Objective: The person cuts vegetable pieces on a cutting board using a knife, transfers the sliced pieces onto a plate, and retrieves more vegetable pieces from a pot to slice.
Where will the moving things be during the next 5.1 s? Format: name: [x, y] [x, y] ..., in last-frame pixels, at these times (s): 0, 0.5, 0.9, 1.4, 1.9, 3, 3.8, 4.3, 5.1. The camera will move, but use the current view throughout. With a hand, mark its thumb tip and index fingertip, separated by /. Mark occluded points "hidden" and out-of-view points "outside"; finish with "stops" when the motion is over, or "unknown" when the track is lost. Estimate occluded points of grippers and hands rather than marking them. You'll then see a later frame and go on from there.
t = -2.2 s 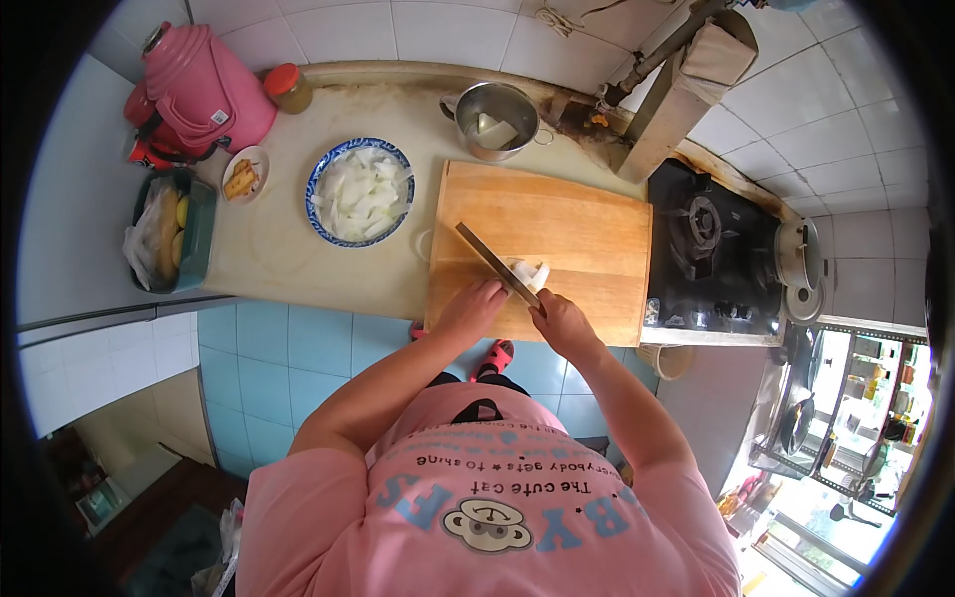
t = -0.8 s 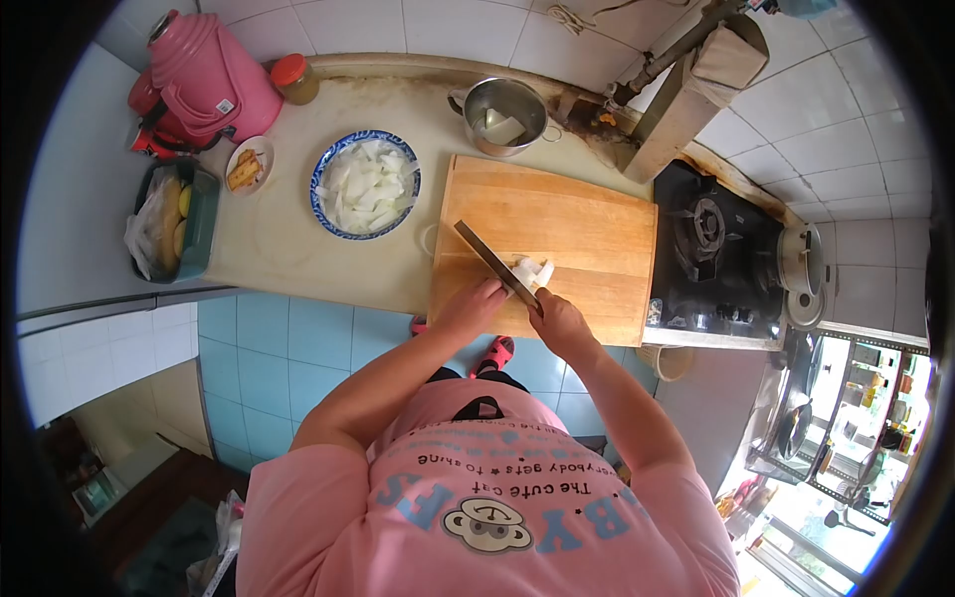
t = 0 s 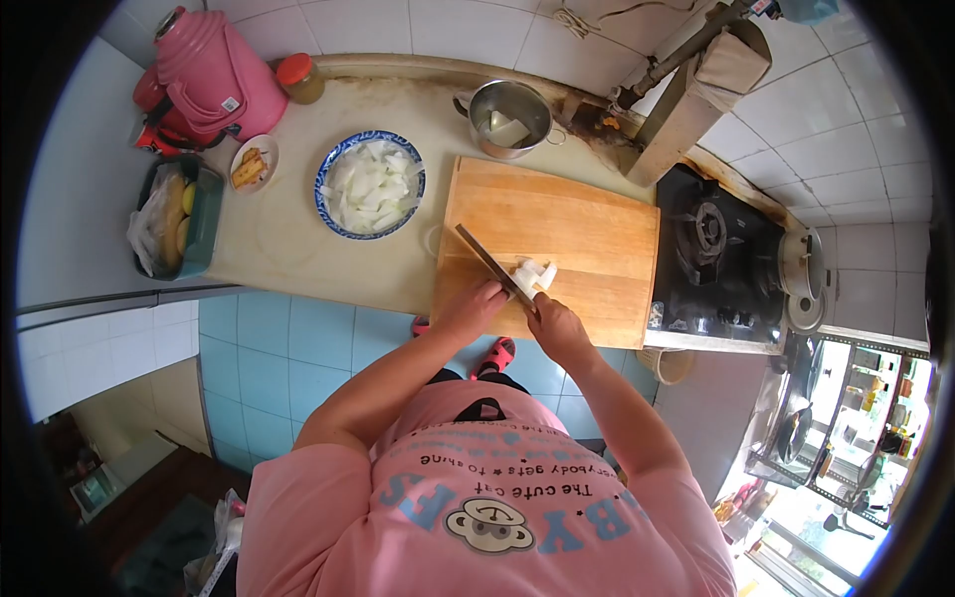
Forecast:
steel cleaver: [501, 273] [506, 277] [505, 270] [497, 276] [504, 277] [499, 280] [510, 269] [492, 245] [370, 201]
left hand: [494, 307]/[507, 294] [493, 305]/[507, 290] [499, 304]/[505, 295] [494, 304]/[504, 293] [493, 306]/[501, 297] [489, 303]/[497, 295] [492, 299]/[497, 293] [369, 202]/[363, 188] [367, 214]/[377, 163]
right hand: [530, 312]/[541, 309] [539, 320]/[551, 318] [530, 309]/[541, 309] [532, 319]/[543, 316] [535, 320]/[548, 319] [532, 323]/[543, 321] [531, 315]/[544, 318] [532, 293]/[543, 280] [395, 216]/[396, 200]

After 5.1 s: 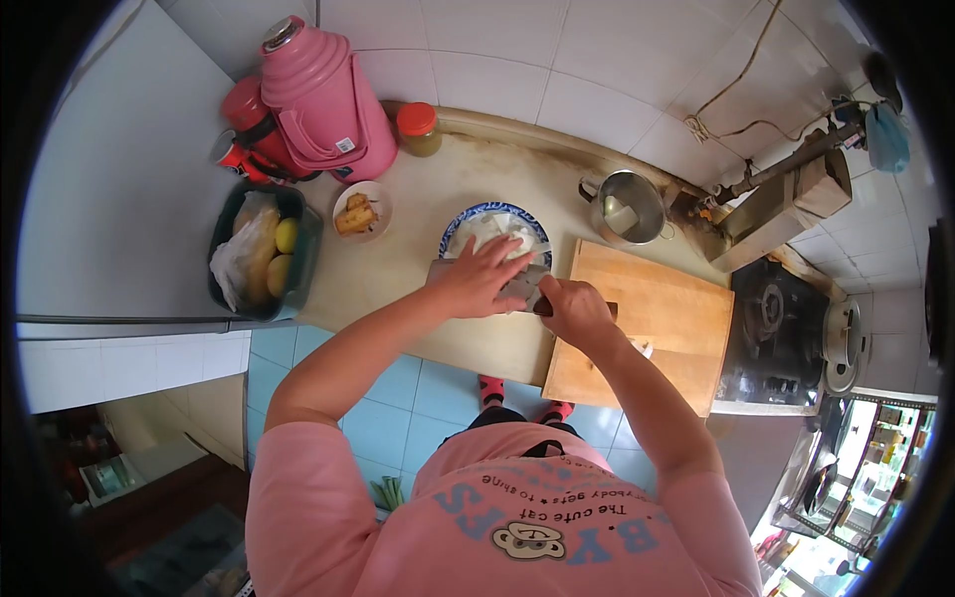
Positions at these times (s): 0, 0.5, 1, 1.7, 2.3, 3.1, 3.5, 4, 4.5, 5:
steel cleaver: [522, 290] [499, 279] [493, 287] [489, 293] [693, 346] [657, 385] [639, 383] [559, 318] [508, 282] [555, 291]
bunch of white vegetable slices: [643, 348] [643, 348] [643, 348] [643, 348] [643, 348] [638, 365] [632, 364] [539, 293] [529, 255] hidden
left hand: [518, 301]/[532, 253] [522, 292]/[536, 244] [522, 251]/[530, 212] [517, 238]/[520, 193] [569, 344]/[561, 319] [622, 385]/[629, 340] [619, 380]/[625, 338] [527, 309]/[525, 269] [502, 261]/[499, 239] [487, 252]/[485, 237]
right hand: [544, 306]/[551, 294] [530, 295]/[531, 280] [538, 304]/[541, 289] [538, 316]/[540, 302] [695, 389]/[694, 394] [660, 418]/[660, 422] [641, 417]/[642, 421] [570, 354]/[574, 359] [510, 323]/[519, 331] [559, 341]/[568, 349]

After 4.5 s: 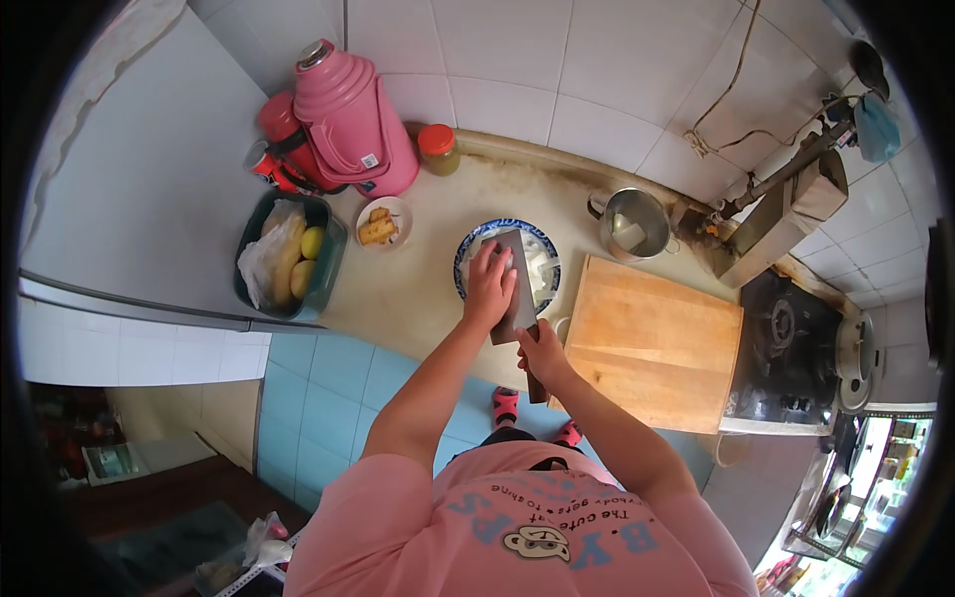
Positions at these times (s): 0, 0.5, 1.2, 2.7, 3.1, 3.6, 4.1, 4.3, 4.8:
steel cleaver: [516, 291] [560, 300] [676, 371] [674, 368] [656, 373] [647, 366] stops
white vegetable chunk: [630, 236] [630, 236] hidden [628, 371] stops
left hand: [512, 271]/[509, 250] [498, 264]/[497, 249] [636, 239]/[637, 213] [621, 379]/[620, 361] [624, 385]/[638, 368] stops
right hand: [517, 329]/[526, 338] [564, 347]/[572, 356] [657, 421]/[657, 426] [689, 412]/[693, 402] [685, 407]/[685, 395] [676, 397]/[677, 389] [677, 398]/[679, 389] [673, 396]/[675, 388] [669, 395]/[671, 386]

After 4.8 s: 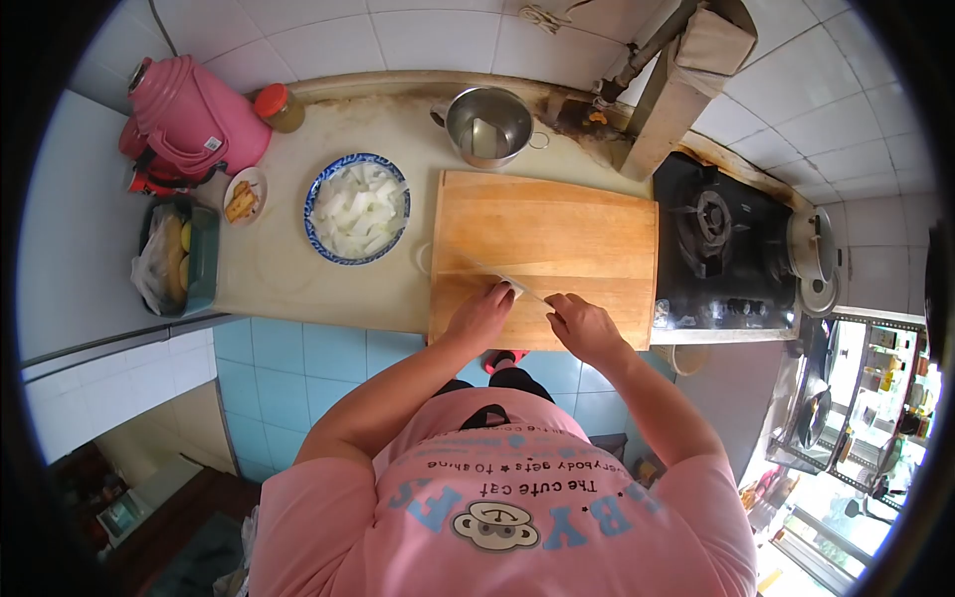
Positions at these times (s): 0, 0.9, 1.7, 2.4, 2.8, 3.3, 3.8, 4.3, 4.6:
steel cleaver: [515, 284] [499, 280] [493, 278] [490, 278] [494, 280] [489, 279] stops
left hand: [499, 312]/[512, 288] [499, 313]/[506, 294] [499, 316]/[506, 294] [493, 318]/[505, 294] [493, 318]/[503, 298] stops
right hand: [553, 315]/[554, 303] [547, 316]/[551, 307] [534, 315]/[539, 307] [532, 315]/[540, 308] [536, 319]/[543, 310] [530, 318]/[537, 311] stops

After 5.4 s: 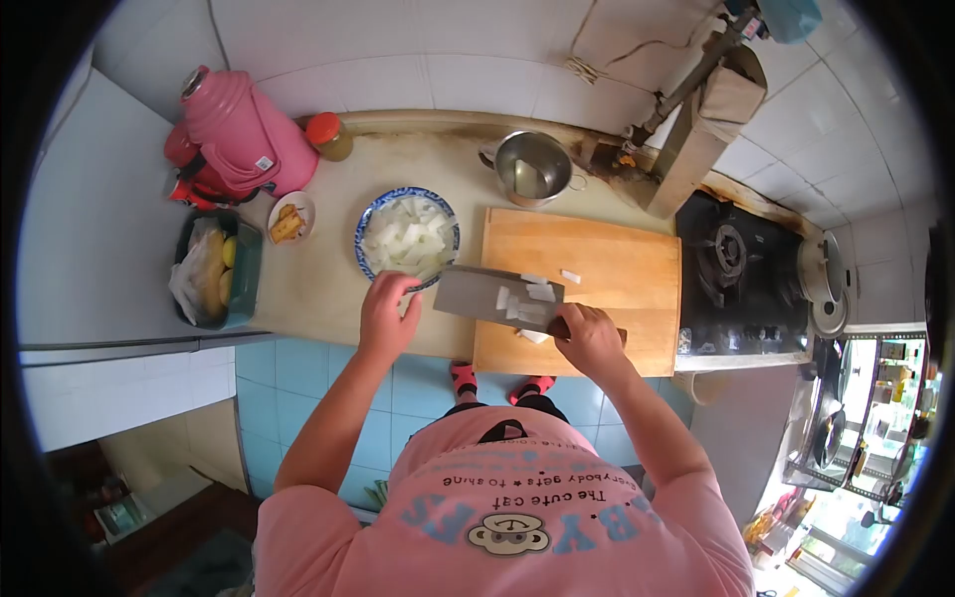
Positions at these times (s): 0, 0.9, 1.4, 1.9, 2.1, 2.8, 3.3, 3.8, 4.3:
steel cleaver: [504, 298] [400, 263] [519, 288] [557, 332] [551, 336] [541, 322] [527, 321] stops
left hand: [420, 300]/[417, 284] [427, 230]/[433, 192] [389, 171]/[387, 153] [535, 353]/[541, 343] [534, 348]/[540, 335] [532, 347]/[539, 336] [529, 348]/[537, 336] [529, 347]/[536, 337] [523, 351]/[530, 340]
right hand: [561, 330]/[564, 316] [445, 276]/[440, 262] [557, 334]/[563, 314] [589, 374]/[592, 359] [588, 376]/[589, 364] [577, 364]/[579, 350] [565, 361]/[568, 348] [566, 362]/[569, 349] [560, 356]/[565, 345]

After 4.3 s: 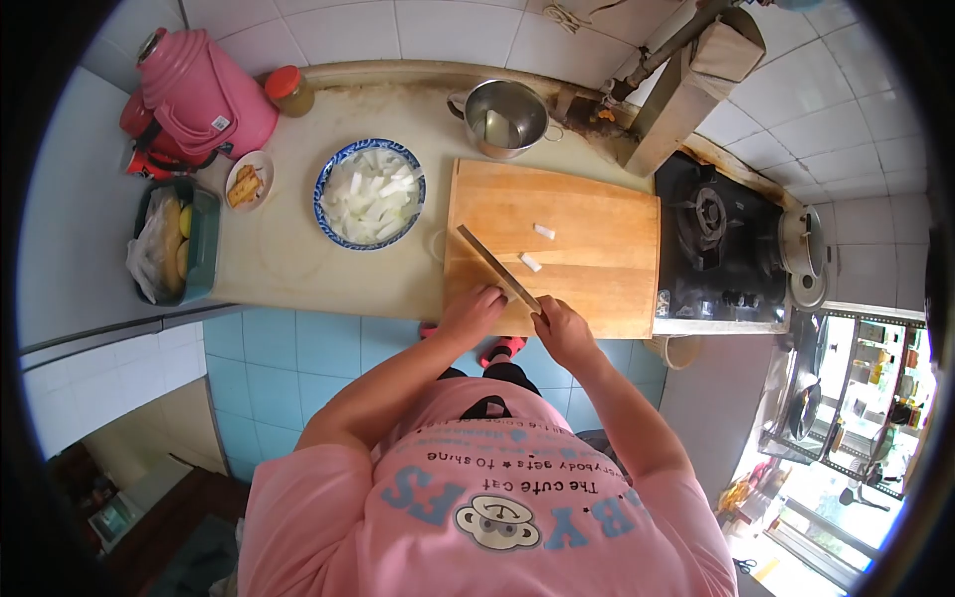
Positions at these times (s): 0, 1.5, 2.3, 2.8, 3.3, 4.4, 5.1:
steel cleaver: [503, 273] [497, 271] [507, 266] [418, 269] [356, 252] [591, 241] [571, 269]
few white vegetable strips: [543, 231] [543, 231] [543, 231] [543, 231] [543, 231] [543, 231] [526, 257]
left hand: [495, 311]/[502, 299] [490, 311]/[498, 299] [481, 304]/[491, 295] [328, 210]/[314, 179] [390, 221]/[387, 172] [506, 303]/[505, 303] [525, 270]/[509, 258]
right hand: [535, 316]/[540, 304] [528, 316]/[535, 307] [536, 318]/[543, 309] [482, 287]/[484, 273] [402, 254]/[396, 237] [623, 270]/[625, 275] [602, 295]/[603, 301]

